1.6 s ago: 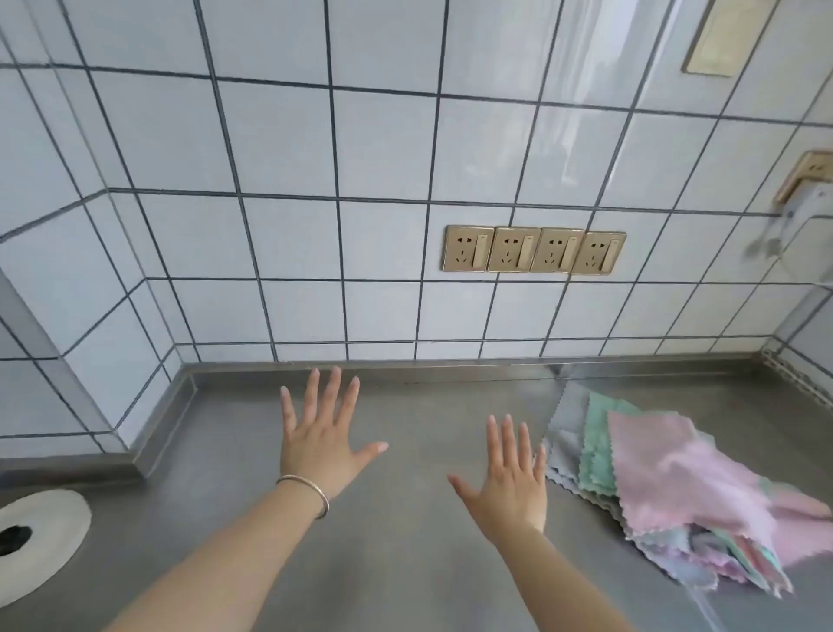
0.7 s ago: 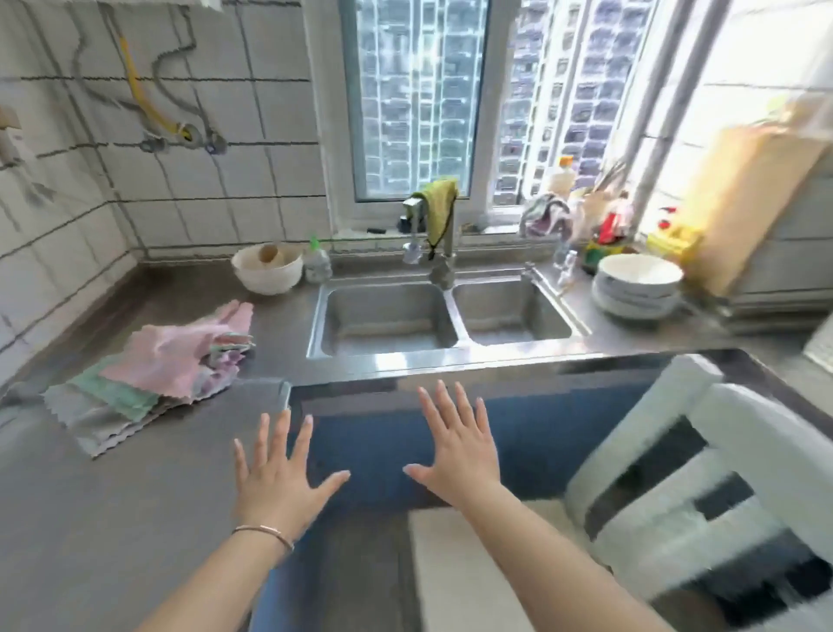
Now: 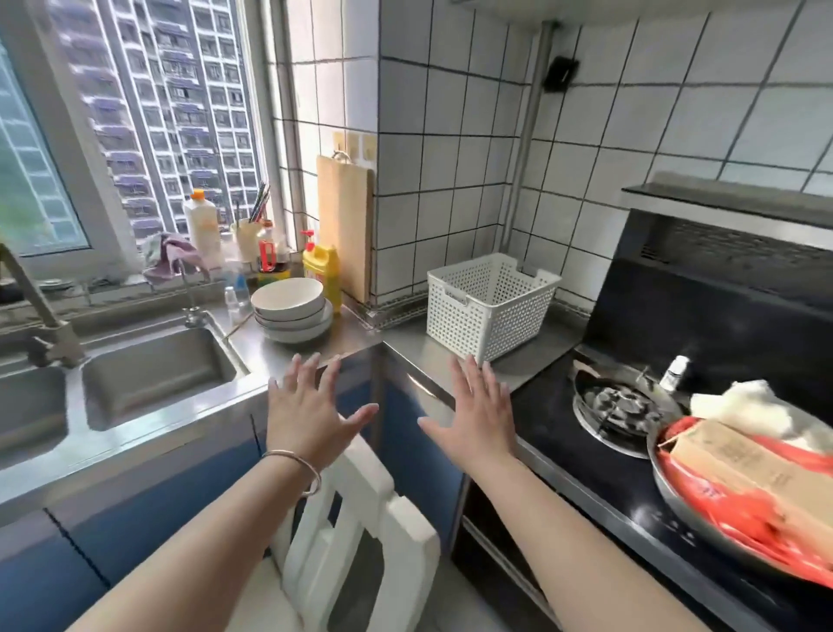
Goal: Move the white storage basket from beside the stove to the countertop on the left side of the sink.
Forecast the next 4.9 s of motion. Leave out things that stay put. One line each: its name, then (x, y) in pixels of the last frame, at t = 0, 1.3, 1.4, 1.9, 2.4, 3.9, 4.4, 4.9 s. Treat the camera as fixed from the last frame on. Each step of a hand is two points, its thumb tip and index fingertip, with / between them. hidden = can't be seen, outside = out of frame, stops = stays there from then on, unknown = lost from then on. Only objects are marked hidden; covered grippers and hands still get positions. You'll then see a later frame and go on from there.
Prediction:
white perforated storage basket: (492, 306) (459, 353) (456, 356) (456, 350) (363, 303) outside hidden hidden
left hand: (377, 398)/(339, 348) (457, 286)/(436, 276) (450, 291)/(435, 290) (433, 286)/(431, 300) (333, 245)/(347, 255) unknown
right hand: (419, 408)/(455, 346) (532, 265)/(534, 257) (530, 266)/(533, 260) (520, 259)/(525, 266) (462, 207)/(468, 216) unknown

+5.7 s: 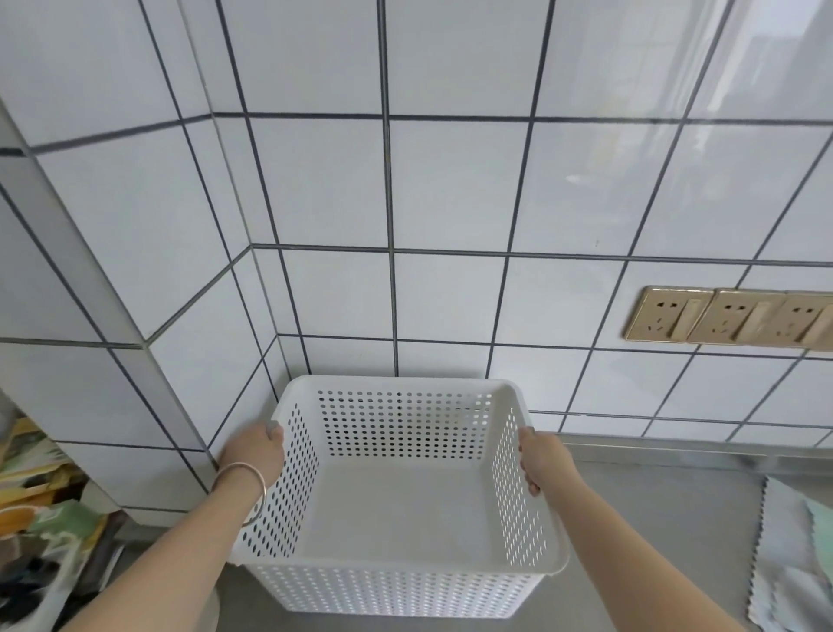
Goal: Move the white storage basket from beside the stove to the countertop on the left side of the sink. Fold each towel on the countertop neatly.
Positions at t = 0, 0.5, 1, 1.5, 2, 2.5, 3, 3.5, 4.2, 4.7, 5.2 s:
white perforated storage basket: (401, 495) (402, 494) (373, 481) stops
pink and green towel: outside outside outside outside outside outside (745, 574) (635, 529) outside outside outside
left hand: (271, 420)/(272, 454) (281, 416)/(276, 431) (559, 436)/(559, 396) outside outside outside (816, 557)/outside (663, 600)/(675, 567) outside outside outside
right hand: (526, 429)/(520, 451) (534, 437)/(524, 459) (647, 502)/(640, 481) outside outside outside outside outside outside outside outside

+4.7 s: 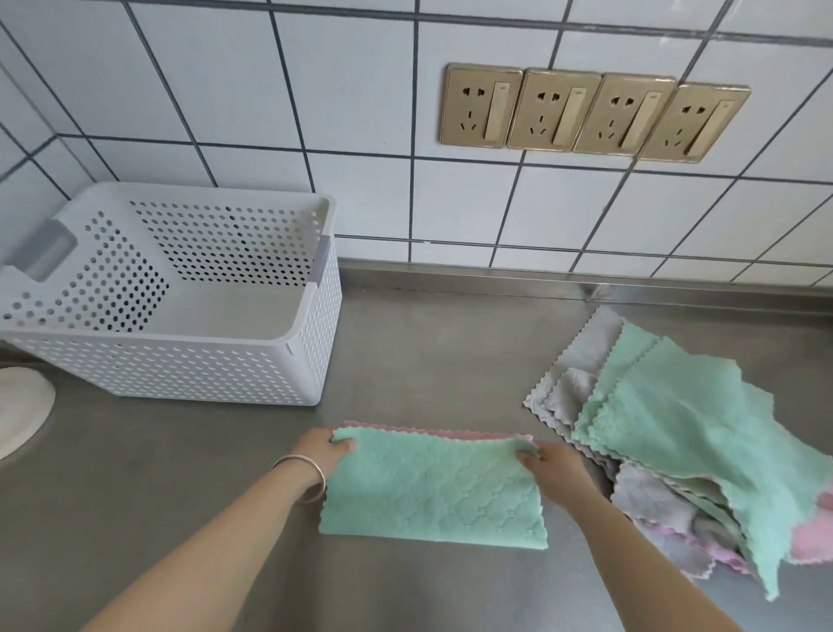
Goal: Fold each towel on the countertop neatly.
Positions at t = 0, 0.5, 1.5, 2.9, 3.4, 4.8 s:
pink and green towel: (433, 486) (434, 485) (406, 472) (379, 475) (405, 387) (388, 353)
left hand: (353, 441)/(351, 444) (351, 429)/(345, 446) (485, 465)/(467, 456) (353, 464)/(323, 458) (365, 368)/(358, 369) (649, 426)/(662, 415)
right hand: (521, 454)/(518, 468) (526, 447)/(530, 464) (497, 505)/(501, 494) (405, 477)/(423, 458) (438, 384)/(441, 400) (716, 437)/(707, 462)

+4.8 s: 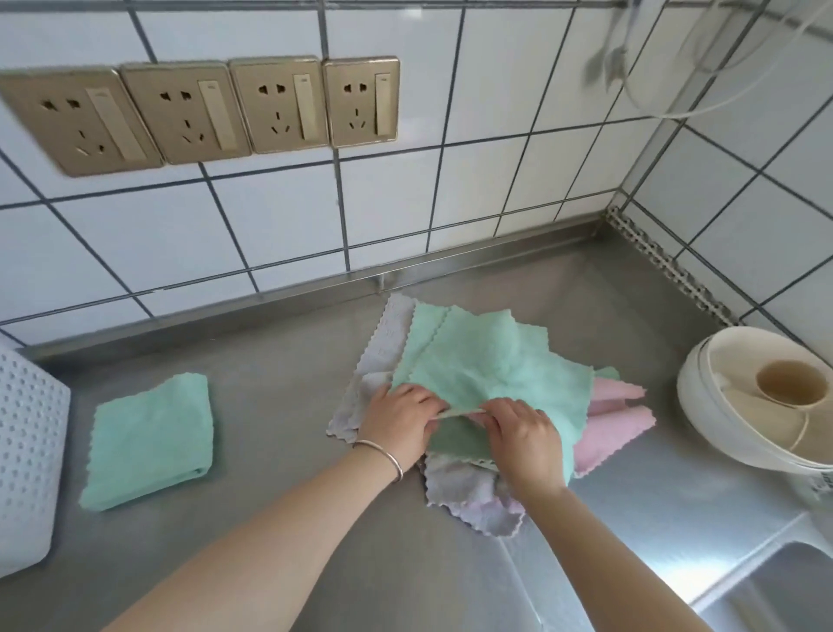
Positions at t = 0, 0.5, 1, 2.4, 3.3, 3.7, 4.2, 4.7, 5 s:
pink and green towel: (501, 371) (479, 361) (250, 433) (265, 578) (261, 568) (240, 576) (143, 606) (157, 607) (156, 609)
left hand: (436, 412)/(448, 394) (384, 336)/(401, 329) outside (100, 596)/(89, 630) (219, 608)/(227, 543) (255, 591)/(244, 526) (102, 588)/(80, 631) (86, 620)/outside (89, 617)/outside
right hand: (482, 404)/(486, 428) (583, 361)/(566, 355) (363, 353)/(382, 377) (344, 501)/(344, 506) (347, 525)/(369, 521) (321, 566)/(322, 563) outside/(137, 605) outside/(182, 603) outside/(185, 604)

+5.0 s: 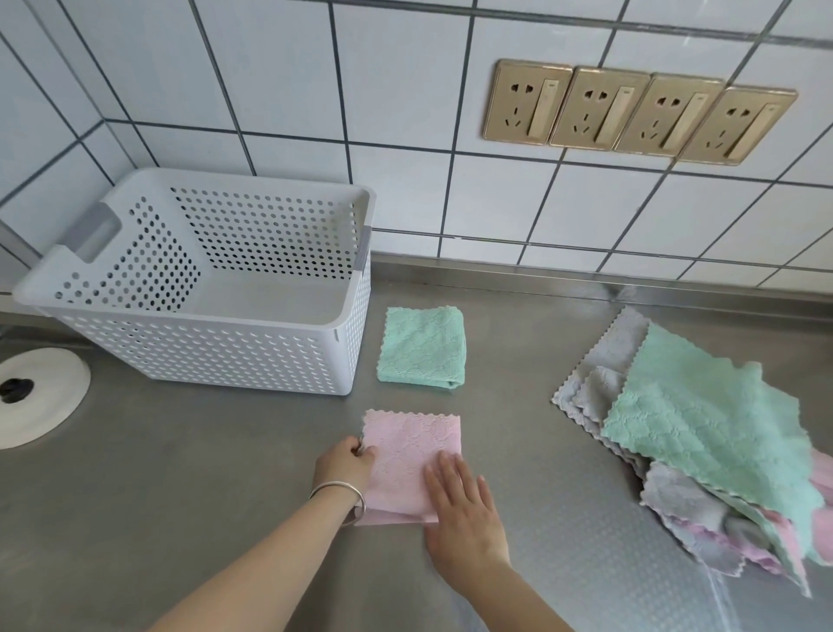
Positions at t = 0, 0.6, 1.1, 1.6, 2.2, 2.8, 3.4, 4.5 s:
pink and green towel: (410, 466) (410, 468) (408, 471) (444, 435) (518, 359) (523, 346) (516, 353) (516, 353)
pink and green towel: (712, 417) (712, 417) (712, 417) (712, 417) (712, 417) (712, 417) (722, 416) (559, 332)
left hand: (369, 448)/(358, 464) (368, 449)/(357, 463) (376, 458)/(358, 468) (412, 423)/(398, 434) (485, 360)/(491, 336) (509, 359)/(508, 329) (648, 417)/(655, 426) (419, 272)/(446, 285)
right hand: (426, 543)/(429, 474) (440, 517)/(423, 487) (427, 526)/(434, 481) (490, 434)/(489, 447) (560, 358)/(556, 369) (605, 395)/(604, 378) (695, 434)/(694, 452) (766, 332)/(758, 360)

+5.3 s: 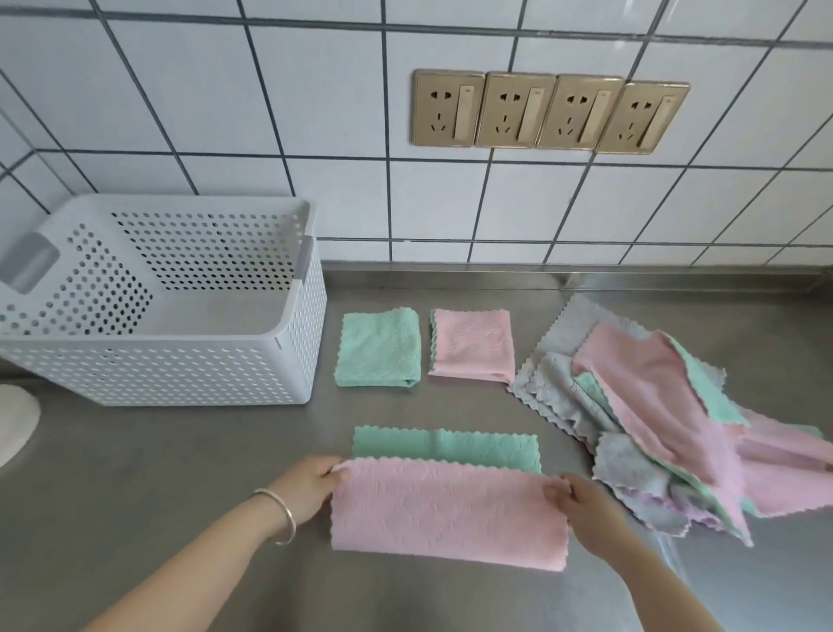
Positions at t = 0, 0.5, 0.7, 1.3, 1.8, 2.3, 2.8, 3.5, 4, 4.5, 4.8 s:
pink and green towel: (449, 502) (446, 489) (445, 488) (438, 484) (417, 477) (397, 475) (397, 480) (389, 478) (389, 477) (386, 340) (383, 352)
left hand: (345, 470)/(338, 491) (351, 432)/(348, 442) (349, 434)/(347, 452) (458, 536)/(453, 487) (474, 435)/(458, 461) (360, 448)/(365, 461) (354, 457)/(352, 461) (343, 448)/(330, 454) (343, 453)/(336, 468) (361, 335)/(355, 309) (360, 350)/(352, 328)
right hand: (551, 494)/(557, 510) (535, 446)/(538, 463) (532, 443)/(542, 462) (527, 511)/(530, 513) (467, 512)/(468, 490) (413, 572)/(403, 485) (414, 586)/(402, 495) (399, 542)/(404, 494) (425, 478)/(429, 494) (415, 333)/(419, 346) (414, 343)/(418, 351)

